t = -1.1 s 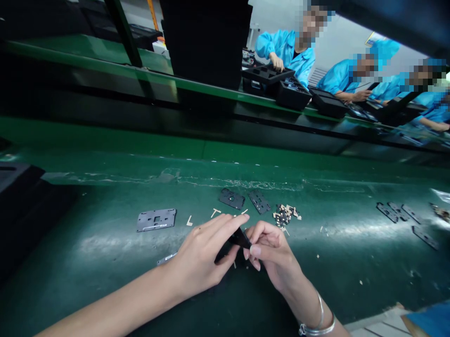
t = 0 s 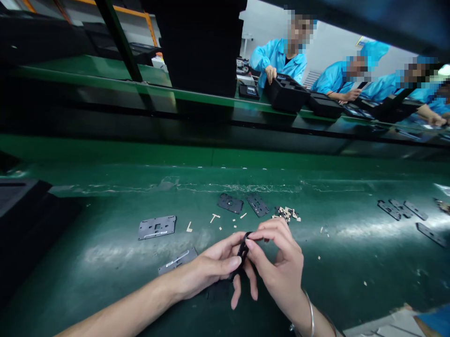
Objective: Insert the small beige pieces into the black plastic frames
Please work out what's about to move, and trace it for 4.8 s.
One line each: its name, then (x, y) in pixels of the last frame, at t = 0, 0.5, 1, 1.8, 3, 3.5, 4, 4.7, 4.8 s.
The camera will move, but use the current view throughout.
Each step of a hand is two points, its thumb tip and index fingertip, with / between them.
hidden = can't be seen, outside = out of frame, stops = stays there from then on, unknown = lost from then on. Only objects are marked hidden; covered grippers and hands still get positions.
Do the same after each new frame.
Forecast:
black plastic frame: (243, 253) (240, 245) (232, 237) (221, 253) (226, 253) (227, 254) stops
small beige piece: (245, 240) (245, 237) (250, 229) hidden (247, 236) hidden hidden hidden hidden
left hand: (248, 260)/(265, 241) (248, 255)/(253, 227) (241, 249)/(241, 222) (237, 260)/(245, 224) (241, 243)/(241, 279) (241, 243)/(238, 276) (244, 247)/(239, 279) (246, 253)/(241, 286) (245, 252)/(241, 287)
right hand: (254, 240)/(252, 241) (251, 242)/(247, 241) (256, 235)/(250, 235) (254, 251)/(258, 250) (248, 237)/(248, 246) stops

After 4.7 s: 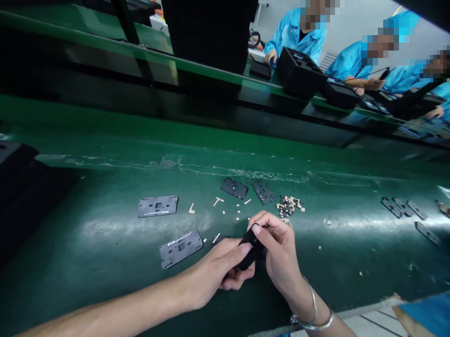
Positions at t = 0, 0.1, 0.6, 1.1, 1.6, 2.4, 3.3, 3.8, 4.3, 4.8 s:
black plastic frame: (248, 247) (248, 247) (248, 250) (250, 222) (256, 141) stops
small L-shaped beige piece: (191, 209) (191, 209) (191, 209) (191, 209) (191, 209) hidden (230, 212) stops
left hand: (256, 240)/(247, 272) (255, 239)/(248, 272) (253, 242)/(250, 272) (246, 220)/(245, 227) (212, 125)/(210, 124) (192, 166)/(200, 170) (229, 210)/(228, 219) (227, 216)/(232, 225) (223, 216)/(232, 224) (222, 222)/(230, 224)
right hand: (255, 225)/(255, 236) (256, 225)/(255, 236) (257, 226)/(255, 237) (268, 209)/(263, 209) (263, 204)/(258, 202) (199, 209)/(195, 213) (236, 213)/(234, 215) (235, 213)/(234, 219) stops

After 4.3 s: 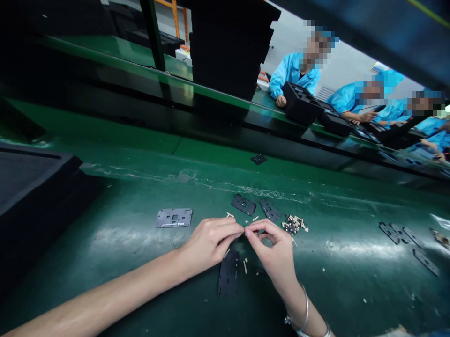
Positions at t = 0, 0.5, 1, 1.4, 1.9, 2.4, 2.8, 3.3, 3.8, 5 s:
small L-shaped beige piece: (244, 230) (243, 231) (243, 220) (240, 227) (242, 225) (242, 229) (240, 218) (242, 235) (245, 234) (258, 225)
left hand: (238, 231)/(245, 239) (237, 236)/(243, 240) (243, 226)/(238, 227) (233, 232)/(233, 230) (241, 225)/(241, 234) (237, 233)/(246, 238) (240, 219)/(239, 227) (244, 232)/(235, 239) (245, 228)/(237, 237) (207, 165)/(212, 162)
right hand: (248, 230)/(246, 234) (248, 232)/(245, 235) (255, 226)/(249, 225) (244, 232)/(241, 231) (249, 233)/(245, 231) (248, 236)/(242, 236) (262, 223)/(256, 224) (252, 238)/(248, 237) (254, 233)/(249, 232) (260, 226)/(261, 231)

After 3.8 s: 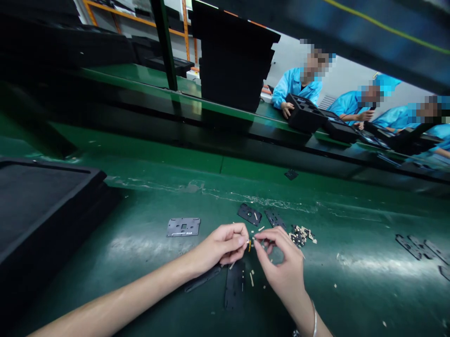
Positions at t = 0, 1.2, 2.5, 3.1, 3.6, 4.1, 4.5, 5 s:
small L-shaped beige piece: (250, 244) (263, 235) (274, 236) (272, 239) (270, 237) (269, 236) (269, 235) (272, 234)
left hand: (250, 238)/(243, 247) (214, 176)/(218, 173) (280, 253)/(272, 232) (267, 254)/(270, 236) (266, 253)/(271, 237) (265, 254)/(270, 235) (265, 254)/(272, 236) (269, 250)/(267, 231)
right hand: (259, 243)/(255, 242) (265, 237)/(266, 242) (275, 240)/(278, 247) (273, 243)/(274, 249) (270, 240)/(272, 244) (269, 239)/(271, 243) (269, 239)/(272, 243) (280, 233)/(275, 239)

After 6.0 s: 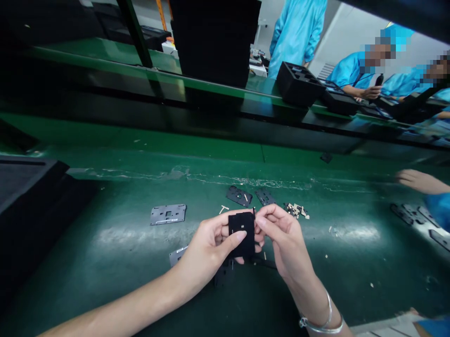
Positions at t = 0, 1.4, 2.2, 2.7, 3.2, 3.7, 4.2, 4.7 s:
small L-shaped beige piece: (255, 213) (256, 217) (261, 223) hidden hidden hidden hidden hidden
left hand: (253, 230)/(254, 212) (253, 232)/(255, 206) (256, 240)/(249, 195) (242, 239)/(248, 200) (239, 235)/(256, 202) (234, 235)/(251, 200) (235, 245)/(260, 208) (232, 247)/(249, 202)
right hand: (256, 217)/(258, 223) (259, 219)/(258, 224) (260, 225)/(262, 227) (254, 231)/(257, 234) (256, 237)/(257, 239) (255, 234)/(257, 236) (256, 231)/(257, 239) (254, 223)/(252, 234)

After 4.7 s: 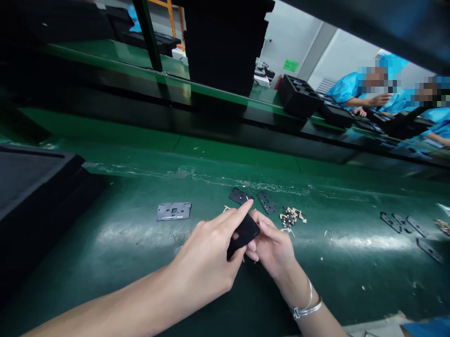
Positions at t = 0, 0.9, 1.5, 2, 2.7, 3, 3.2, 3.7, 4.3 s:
black plastic frame: (243, 233) (243, 230) (258, 239) (258, 237) (249, 238) (249, 243) (251, 246) stops
left hand: (238, 242)/(254, 201) (245, 240)/(256, 199) (265, 242)/(274, 215) (267, 248)/(272, 208) (255, 229)/(271, 224) (261, 234)/(272, 242) (263, 237)/(263, 262) (263, 236)/(269, 255) (259, 235)/(266, 252)
right hand: (259, 220)/(256, 231) (256, 225)/(260, 228) (266, 234)/(266, 231) (263, 232)/(261, 233) (276, 217)/(267, 218) (260, 226)/(258, 227) (259, 225)/(260, 231) stops

